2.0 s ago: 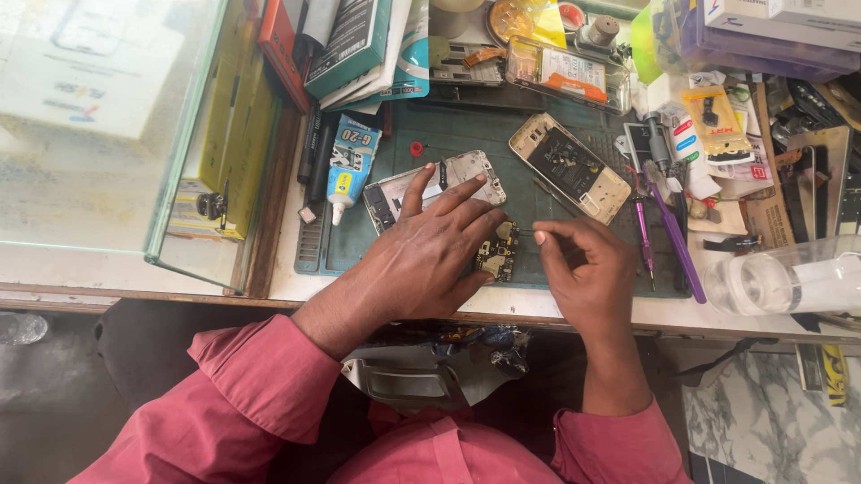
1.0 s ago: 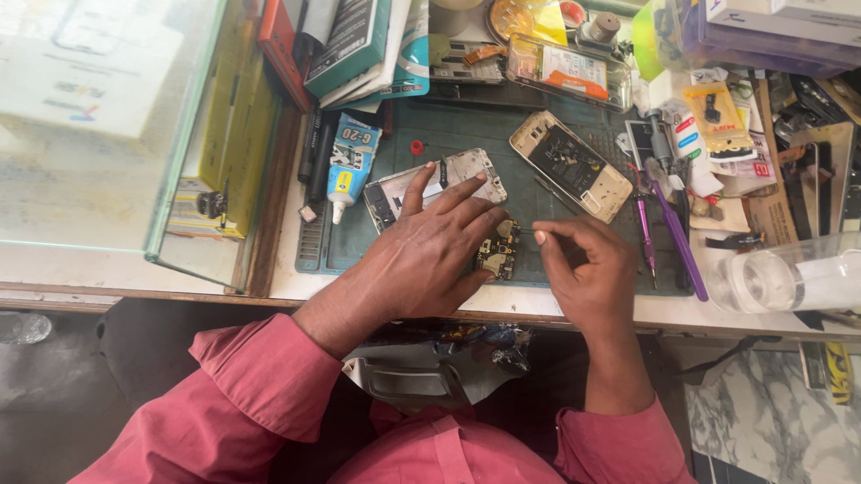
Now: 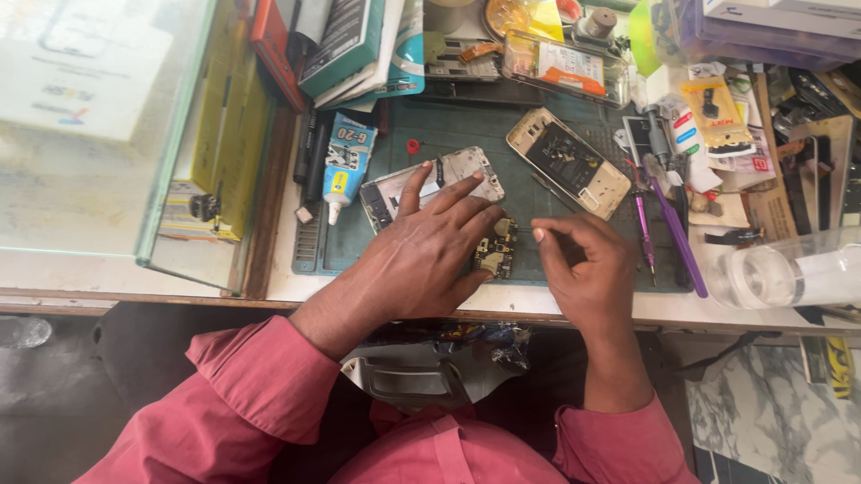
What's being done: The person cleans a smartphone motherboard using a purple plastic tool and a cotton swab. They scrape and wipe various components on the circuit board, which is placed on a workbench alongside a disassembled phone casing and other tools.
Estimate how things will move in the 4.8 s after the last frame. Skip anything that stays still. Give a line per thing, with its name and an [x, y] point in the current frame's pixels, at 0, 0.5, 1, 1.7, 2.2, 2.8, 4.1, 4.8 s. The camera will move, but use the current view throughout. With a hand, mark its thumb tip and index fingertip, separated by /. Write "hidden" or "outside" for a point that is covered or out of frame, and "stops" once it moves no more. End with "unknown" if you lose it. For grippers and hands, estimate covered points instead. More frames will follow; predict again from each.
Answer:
thin small cleaning pick: [526, 229] [518, 250] [518, 256] [516, 257] [517, 257] [520, 251] [524, 253] [519, 265]
right hand: [543, 231]/[541, 222] [536, 258]/[535, 247] [534, 260]/[534, 249] [534, 260]/[531, 249] [533, 259]/[533, 249] [535, 257]/[534, 247] [536, 259]/[541, 251] [530, 272]/[538, 262]

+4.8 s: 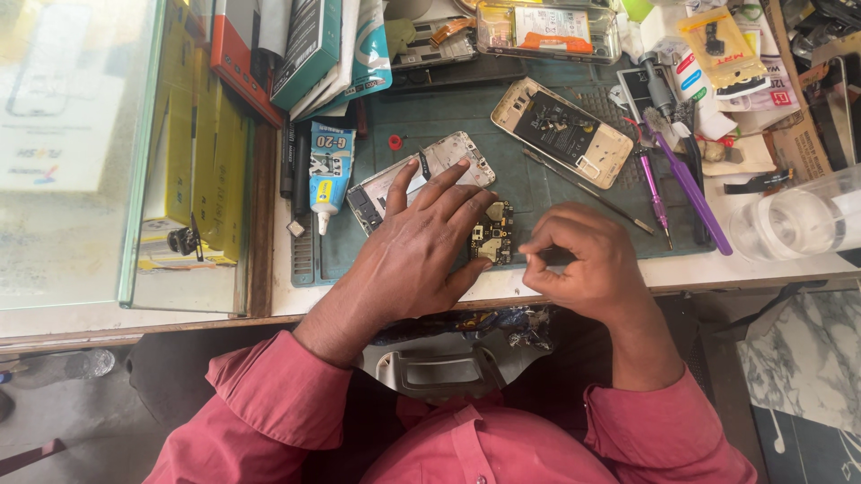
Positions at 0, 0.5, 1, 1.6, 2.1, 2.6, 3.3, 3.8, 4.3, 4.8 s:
thin small cleaning pick: [514, 251] [509, 247] [510, 250] [505, 258] [504, 261] [504, 264] [507, 264] [507, 262] [502, 253] [475, 253]
left hand: [484, 265]/[488, 195] [486, 267]/[488, 196] [483, 268]/[486, 194] [483, 268]/[485, 196] [484, 267]/[484, 196] [483, 267]/[483, 194] [480, 268]/[479, 198] [479, 269]/[479, 199] [478, 271]/[481, 195] [485, 286]/[481, 196]
right hand: [527, 257]/[533, 246] [528, 253]/[526, 241] [523, 253]/[525, 243] [519, 258]/[518, 249] [517, 260]/[516, 251] [517, 265]/[520, 258] [518, 269]/[531, 267] [518, 269]/[533, 267] [517, 256]/[516, 248] [490, 258]/[488, 249]

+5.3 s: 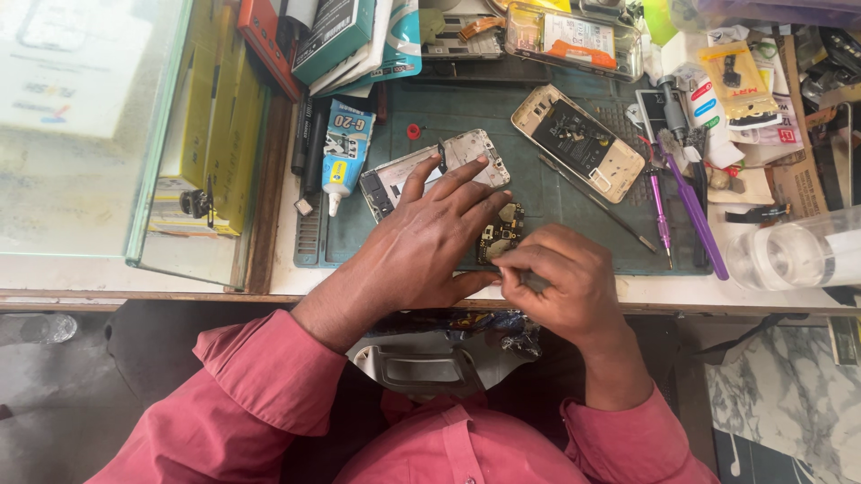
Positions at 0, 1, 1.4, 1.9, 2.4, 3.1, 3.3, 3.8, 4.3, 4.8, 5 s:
thin small cleaning pick: [490, 262] [497, 254] [494, 257] [492, 262] [495, 266] [507, 250] [511, 245] [517, 233] [515, 241] stops
right hand: [503, 262]/[505, 256] [508, 256]/[509, 247] [504, 262]/[506, 253] [502, 264]/[505, 255] [507, 267]/[510, 257] [523, 255]/[521, 245] [524, 252]/[522, 239] [535, 238]/[540, 225] [531, 244]/[533, 231] [532, 246]/[531, 233] [529, 248]/[527, 236]

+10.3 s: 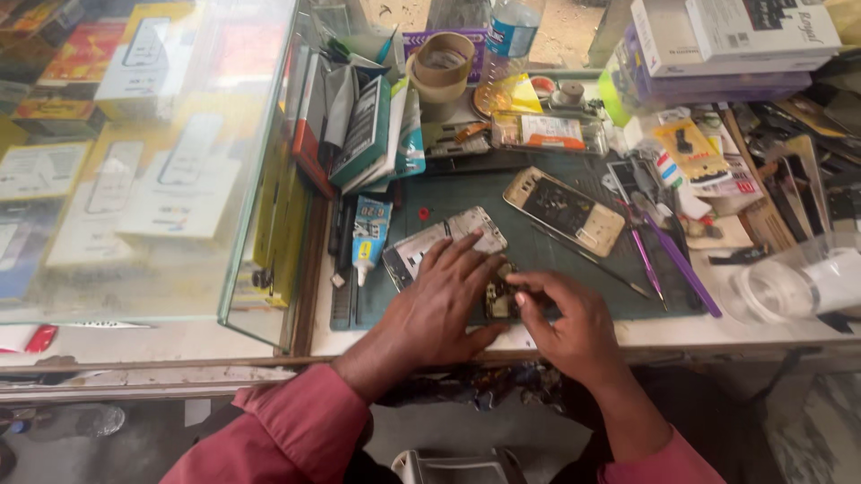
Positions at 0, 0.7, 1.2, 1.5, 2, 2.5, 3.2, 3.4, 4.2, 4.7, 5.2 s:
thin small cleaning pick: [507, 286] [513, 278] [526, 276] [528, 274] [552, 250] [517, 263] stops
right hand: [518, 295]/[513, 275] [521, 286]/[516, 269] [533, 282]/[528, 266] [540, 278]/[536, 264] [562, 257]/[558, 245] [534, 266]/[529, 251] [528, 268]/[521, 255] [528, 263]/[523, 250] [533, 268]/[528, 256] stops

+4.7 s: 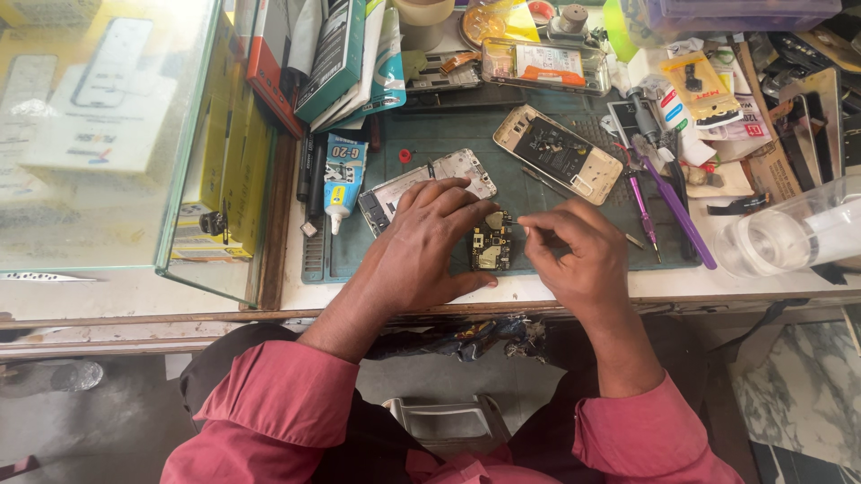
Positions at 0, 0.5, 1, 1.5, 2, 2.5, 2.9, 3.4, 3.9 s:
thin small cleaning pick: [513, 223] [515, 224] [516, 224] [514, 224] [513, 226] [513, 233] [505, 239] stops

